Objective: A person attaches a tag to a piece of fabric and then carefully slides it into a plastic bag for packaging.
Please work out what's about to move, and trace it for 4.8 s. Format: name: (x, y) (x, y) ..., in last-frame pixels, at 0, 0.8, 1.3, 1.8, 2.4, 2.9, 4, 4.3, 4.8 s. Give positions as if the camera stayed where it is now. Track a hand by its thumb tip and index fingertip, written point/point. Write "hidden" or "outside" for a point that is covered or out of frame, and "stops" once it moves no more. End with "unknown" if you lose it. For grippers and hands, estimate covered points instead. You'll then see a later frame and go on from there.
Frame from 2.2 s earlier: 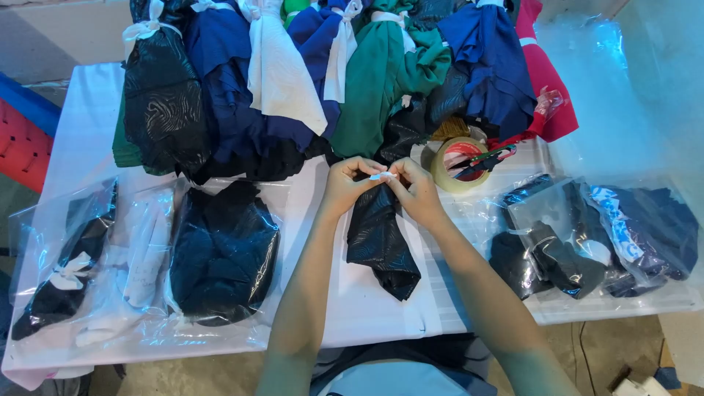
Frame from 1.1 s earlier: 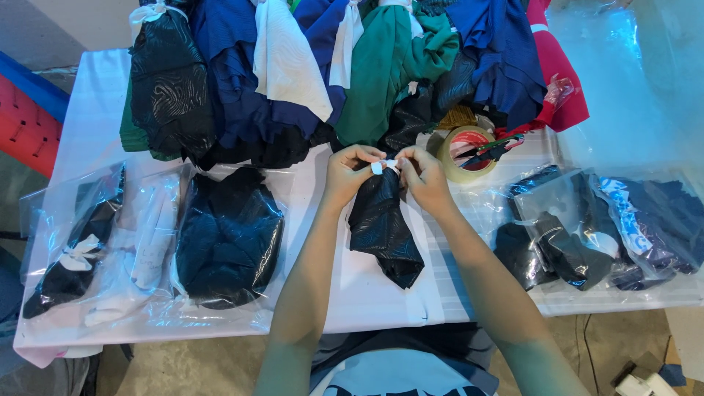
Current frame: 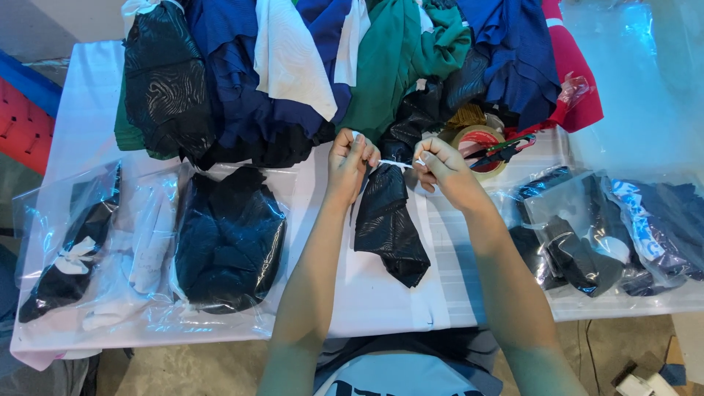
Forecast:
black patterned fabric bundle: (389, 198) (387, 200) (380, 205) (377, 203) (401, 201) (378, 184) (391, 186) stops
white cloth tie strip: (394, 164) (394, 168) (384, 178) (382, 173) (396, 166) (377, 162) (381, 160) (386, 160) (392, 169)
left hand: (361, 135)/(360, 147) (357, 140)/(357, 150) (365, 137)/(364, 155) (352, 138)/(359, 148) (392, 173)/(395, 159) (374, 160)/(377, 151) (383, 160)/(386, 143) (390, 161)/(395, 143) (381, 166)/(397, 156)
right hand: (422, 154)/(410, 154) (414, 174)/(407, 165) (392, 180)/(392, 182) (399, 173)/(403, 184) (431, 161)/(423, 152) (388, 173)/(397, 170) (392, 165)/(391, 154) (401, 167)/(399, 147) (397, 164)/(404, 155)

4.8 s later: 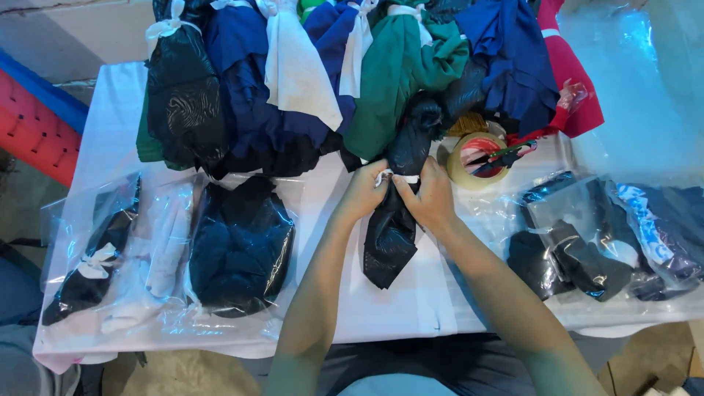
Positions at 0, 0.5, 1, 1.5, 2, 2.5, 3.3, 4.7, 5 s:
black patterned fabric bundle: (398, 196) (391, 205) (389, 190) (393, 207) (395, 210) (396, 208) (396, 206) (391, 206) (392, 201)
white cloth tie strip: (396, 177) (391, 175) (388, 160) (396, 174) (401, 174) (395, 169) (389, 170) (383, 170) (382, 170)
left hand: (386, 175)/(401, 165) (379, 155)/(389, 161) (348, 145)/(343, 131) (387, 143)/(395, 139) (383, 175)/(394, 167) (396, 169)/(393, 175) (387, 164)/(385, 180) (389, 168)/(389, 175) (394, 172)/(393, 168)
right hand: (401, 172)/(407, 164) (390, 173)/(388, 164) (418, 153)/(413, 163) (391, 167)/(390, 169) (403, 165)/(400, 165) (403, 164)/(400, 161) (404, 169)/(396, 158) (397, 177)/(402, 176) (395, 171)/(394, 166)

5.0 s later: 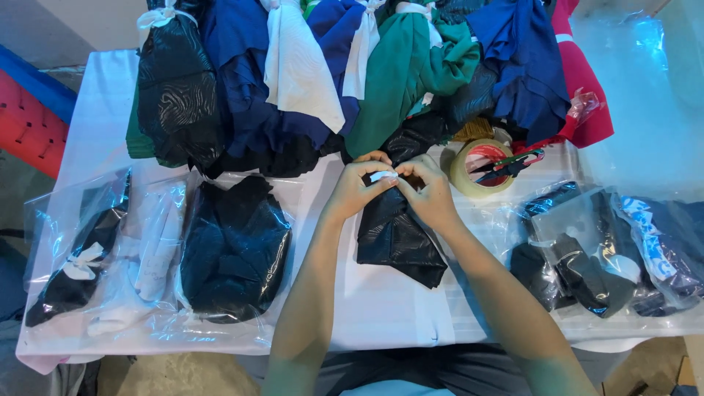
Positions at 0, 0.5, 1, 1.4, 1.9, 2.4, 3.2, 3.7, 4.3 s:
left hand: (396, 179)/(396, 174) (391, 184)/(399, 170) (389, 174)/(400, 166) (394, 173)/(398, 170) (394, 178)/(395, 174) (392, 174)/(397, 172) (384, 169)/(389, 166) (381, 165)/(382, 162) (408, 176)/(391, 168)
right hand: (397, 177)/(396, 172) (400, 170)/(402, 175) (404, 169)/(401, 170) (400, 171)/(402, 174) (400, 171)/(396, 168) (403, 179)/(401, 177) (405, 175)/(407, 177) (409, 181)/(403, 181) (414, 168)/(402, 165)

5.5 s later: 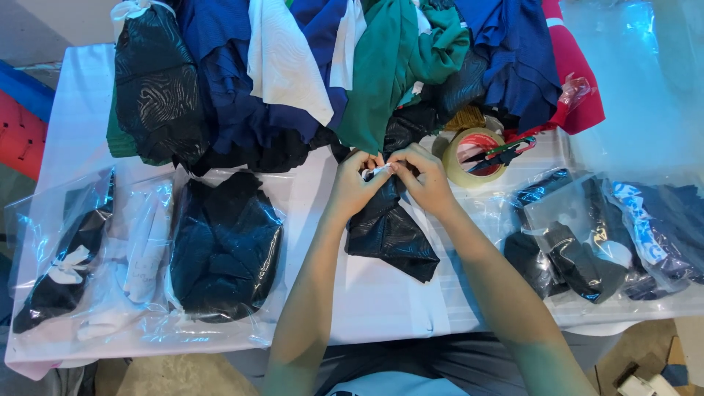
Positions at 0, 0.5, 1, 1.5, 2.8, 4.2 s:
white cloth tie strip: (381, 169) (390, 169) (392, 169) (390, 167) (394, 169) (397, 170)
left hand: (388, 167)/(381, 167) (390, 172)/(389, 173) (399, 170)/(395, 164) (389, 167)/(388, 172) (389, 163)/(375, 179) (390, 165)/(379, 176)
right hand: (392, 162)/(387, 163) (402, 157)/(398, 164) (406, 154)/(400, 158) (402, 151)/(401, 159) (408, 151)/(405, 161) (410, 149)/(407, 160)

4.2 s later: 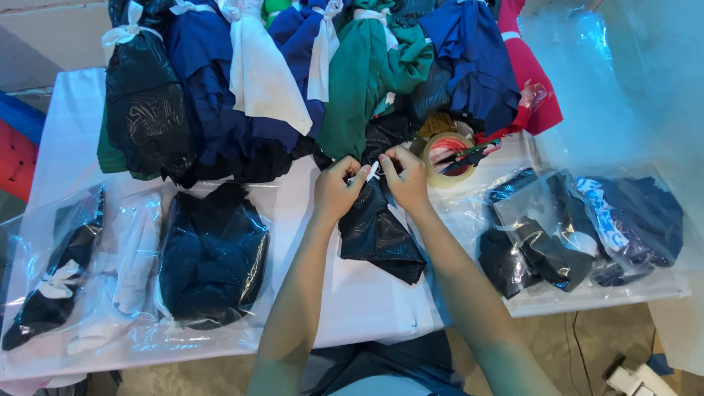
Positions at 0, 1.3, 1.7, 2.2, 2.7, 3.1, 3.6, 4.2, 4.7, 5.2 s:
clear plastic bag: hidden (598, 97) (587, 91) (596, 80) (599, 62) (485, 110) (452, 163) (448, 159) (427, 182) (426, 182)
second clear plastic bag: hidden hidden hidden hidden (614, 72) (579, 105) (581, 129) (592, 123) (597, 102) (591, 108)
left hand: (367, 167)/(358, 178) (368, 165)/(355, 179) (368, 166)/(357, 178) (368, 166)/(359, 178) (365, 165)/(356, 176) (354, 157)/(356, 179) (376, 176)/(377, 174) (370, 172)/(375, 177) (353, 171)/(359, 181) (351, 173)/(357, 178)
right hand: (385, 151)/(383, 162) (558, 109)/(580, 112) (545, 128)/(551, 130) (582, 112)/(579, 117) (546, 96)/(541, 89) (420, 152)/(418, 162) (397, 171)/(387, 166) (553, 79)/(532, 88) (585, 43)/(613, 10) (553, 38)/(559, 44)

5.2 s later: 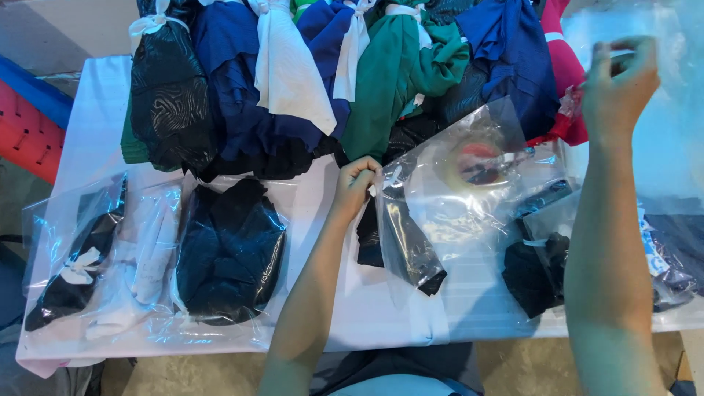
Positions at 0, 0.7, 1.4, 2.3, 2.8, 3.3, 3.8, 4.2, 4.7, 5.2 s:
clear plastic bag: (451, 189) (386, 169) (403, 141) (330, 186) (331, 188) (334, 188) (337, 184) (339, 179) (344, 173) (310, 137)
small clear plastic strip: hidden hidden hidden hidden hidden hidden hidden (403, 140) (404, 137) (458, 120)
left hand: (373, 175)/(379, 181) (310, 163)/(311, 166) (243, 116)/(217, 107) (379, 131)/(383, 170) (382, 131)/(390, 168) (380, 131)/(388, 166) (373, 129)/(385, 158) (371, 130)/(384, 161) (373, 131)/(388, 160) (263, 129)/(288, 146)
right hand: (604, 42)/(611, 48) (462, 120)/(467, 116) (470, 99)/(468, 110) (393, 156)/(387, 157) (407, 139)/(402, 149) (410, 137)/(403, 145) (415, 132)/(407, 140) (417, 128)/(412, 138) (420, 131)/(415, 133) (491, 108)/(490, 118)

